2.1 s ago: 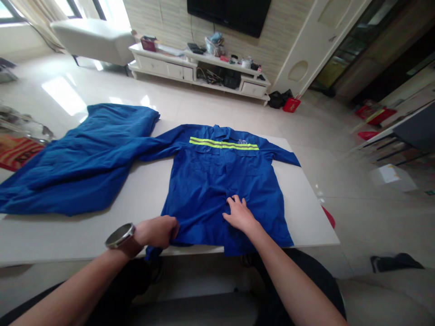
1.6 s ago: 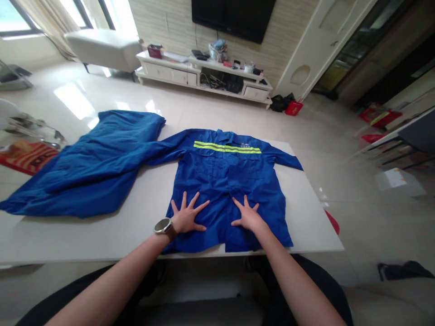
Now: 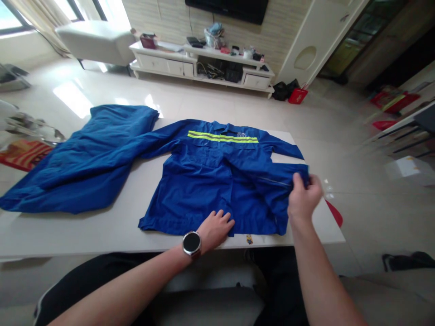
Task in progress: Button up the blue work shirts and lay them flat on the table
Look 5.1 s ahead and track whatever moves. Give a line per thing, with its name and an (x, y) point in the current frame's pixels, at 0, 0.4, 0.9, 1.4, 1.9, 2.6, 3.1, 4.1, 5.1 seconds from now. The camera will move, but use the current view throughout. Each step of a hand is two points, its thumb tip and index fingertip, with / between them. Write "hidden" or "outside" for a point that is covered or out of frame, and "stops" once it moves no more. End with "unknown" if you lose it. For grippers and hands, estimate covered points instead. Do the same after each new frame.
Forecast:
left hand: (227, 234)/(231, 227) (230, 231)/(231, 229) (226, 211)/(232, 207) (222, 201)/(231, 198) (223, 202)/(228, 203) (225, 200)/(231, 201) (224, 201)/(230, 203) (219, 194)/(227, 190) (221, 192)/(224, 191)
right hand: (297, 175)/(298, 178) (262, 179)/(262, 187) (240, 196)/(241, 199) (234, 188)/(237, 192) (229, 194)/(230, 196) (231, 192)/(233, 200) (230, 196)/(230, 199) (226, 198)/(223, 191) (231, 195)/(228, 197)

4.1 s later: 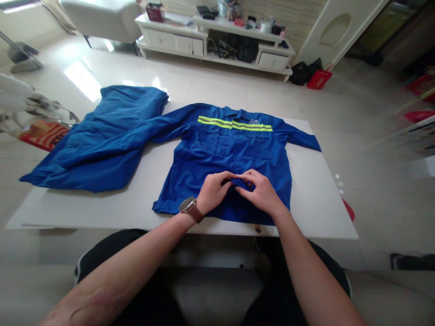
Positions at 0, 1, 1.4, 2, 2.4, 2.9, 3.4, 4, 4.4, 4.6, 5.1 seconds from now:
blue work shirt with yellow reflective stripe: (232, 160) (233, 160) (233, 160) (232, 160) (232, 160) (232, 160) (231, 163) (232, 170) stops
left hand: (231, 182)/(239, 179) (233, 181)/(236, 180) (231, 180)/(235, 180) (232, 183)/(239, 185) (232, 184)/(238, 188) (234, 193)/(237, 189) (210, 222)/(215, 225) (224, 210)/(223, 211) (236, 209)/(239, 205) (237, 207)/(240, 207) (236, 199)/(239, 200)
right hand: (238, 187)/(235, 180) (243, 184)/(240, 186) (240, 181)/(240, 183) (242, 183)/(240, 184) (241, 185)/(236, 181) (243, 184)/(240, 186) (243, 208)/(242, 206) (242, 207)/(234, 209) (248, 204)/(243, 207) (250, 204)/(244, 207) (244, 197)/(242, 199)

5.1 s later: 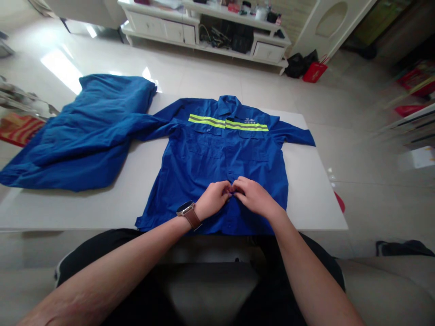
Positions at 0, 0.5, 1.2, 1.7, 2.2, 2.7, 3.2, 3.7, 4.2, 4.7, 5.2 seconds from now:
left hand: (229, 194)/(233, 195) (224, 191)/(229, 184) (227, 190)/(230, 182) (225, 189)/(228, 179) (229, 187)/(227, 180) (236, 183)/(231, 187) (234, 183)/(231, 186) (233, 183)/(232, 189) (231, 183)/(230, 185) (235, 183)/(230, 186) (239, 191)/(231, 188)
right hand: (237, 193)/(235, 195) (234, 190)/(233, 190) (237, 187)/(236, 189) (234, 189)/(233, 187) (234, 187)/(234, 183) (236, 185)/(234, 184) (235, 185)/(234, 183) (236, 185)/(234, 185) (236, 184)/(235, 183) (236, 184)/(234, 183) (235, 179)/(239, 174)

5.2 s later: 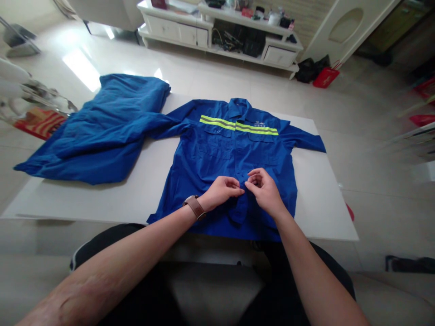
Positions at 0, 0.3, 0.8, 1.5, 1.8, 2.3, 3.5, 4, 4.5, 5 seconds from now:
blue work shirt with yellow reflective stripe: (235, 165) (235, 165) (235, 164) (234, 165) (235, 164) (234, 170) (235, 184) stops
left hand: (249, 194)/(240, 190) (247, 197)/(241, 194) (244, 197)/(239, 195) (213, 217)/(221, 214) (211, 210)/(221, 210) (193, 238)/(198, 237) (223, 205)/(226, 201) (239, 207)/(240, 205) (236, 202)/(240, 201) (239, 204)/(241, 201)
right hand: (245, 182)/(249, 176) (246, 184)/(249, 177) (246, 185)/(246, 183) (249, 206)/(251, 206) (258, 218)/(246, 204) (271, 246)/(262, 242) (242, 205)/(235, 206) (251, 205)/(244, 206) (246, 200)/(246, 201) (247, 202)/(243, 203)

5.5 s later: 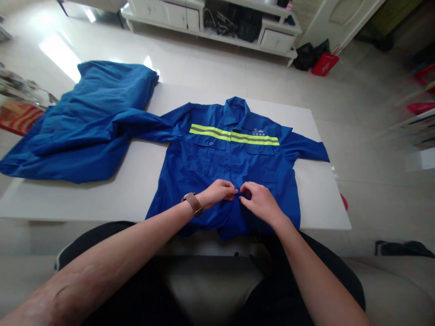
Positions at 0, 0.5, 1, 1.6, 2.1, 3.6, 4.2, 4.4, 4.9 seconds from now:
left hand: (242, 192)/(235, 194) (238, 194)/(233, 188) (242, 192)/(234, 188) (239, 191)/(235, 186) (239, 194)/(236, 184) (220, 190)/(222, 192) (233, 194)/(236, 194) (233, 192)/(236, 193) (231, 195)/(234, 195)
right hand: (242, 197)/(241, 195) (242, 196)/(241, 197) (242, 194)/(242, 196) (243, 192)/(242, 195) (243, 190)/(240, 190) (242, 189)/(237, 190) (244, 193)/(241, 194) (241, 193)/(238, 195) (240, 191)/(235, 187)

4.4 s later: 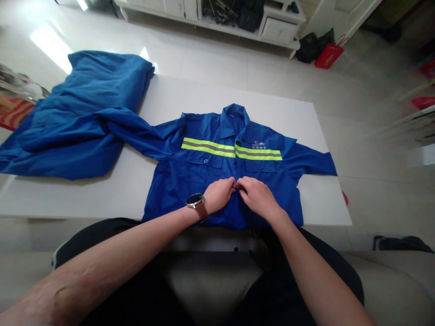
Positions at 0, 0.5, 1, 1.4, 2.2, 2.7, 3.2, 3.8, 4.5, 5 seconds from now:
blue work shirt with yellow reflective stripe: (230, 181) (230, 181) (229, 181) (229, 180) (230, 181) (229, 182) (229, 182) (230, 182) (229, 190) (232, 193)
left hand: (232, 188)/(235, 190) (231, 192)/(234, 191) (235, 189)/(231, 188) (234, 191)/(233, 186) (226, 185)/(229, 179) (233, 196)/(228, 191) (236, 195)/(230, 194) (226, 184)/(230, 174) (218, 195)/(225, 190) (225, 185)/(228, 183)
right hand: (241, 190)/(237, 191) (240, 187)/(235, 184) (240, 190)/(234, 184) (239, 186)/(236, 183) (240, 184)/(237, 182) (237, 191)/(235, 189) (240, 188)/(240, 191) (237, 184)/(234, 180) (230, 184)/(229, 184) (246, 184)/(243, 179)

